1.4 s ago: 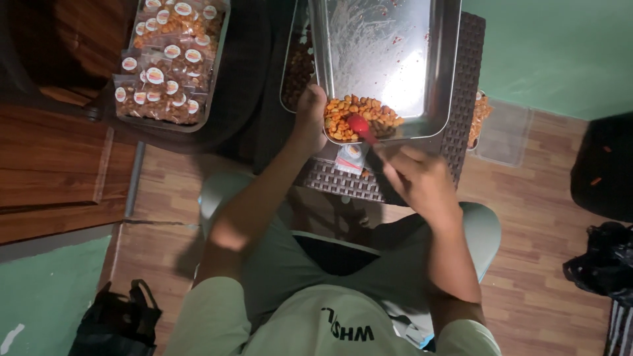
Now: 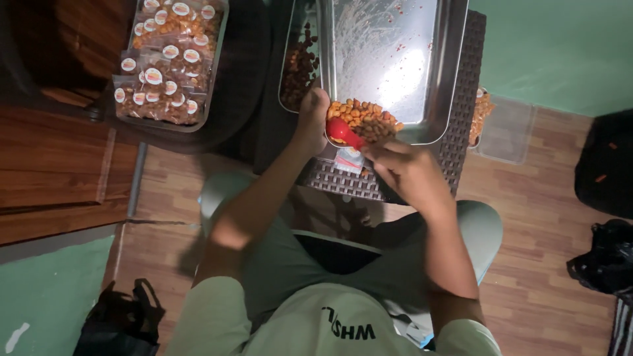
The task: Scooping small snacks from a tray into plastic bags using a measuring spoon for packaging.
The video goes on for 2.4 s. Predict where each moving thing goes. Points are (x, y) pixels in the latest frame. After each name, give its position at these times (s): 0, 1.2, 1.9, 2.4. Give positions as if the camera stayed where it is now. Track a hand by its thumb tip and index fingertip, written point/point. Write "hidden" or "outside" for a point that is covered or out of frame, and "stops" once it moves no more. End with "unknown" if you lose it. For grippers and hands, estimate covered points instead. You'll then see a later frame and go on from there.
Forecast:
metal tray of orange snacks: (392, 65) (386, 64) (385, 63) (407, 78)
red measuring spoon: (348, 136) (414, 116) (418, 119) (427, 148)
left hand: (328, 88)/(332, 105) (326, 87)/(336, 101) (320, 87)/(334, 104) (337, 92)/(350, 113)
right hand: (372, 157)/(364, 160) (432, 129)/(432, 127) (446, 114)/(453, 109) (452, 123)/(448, 118)

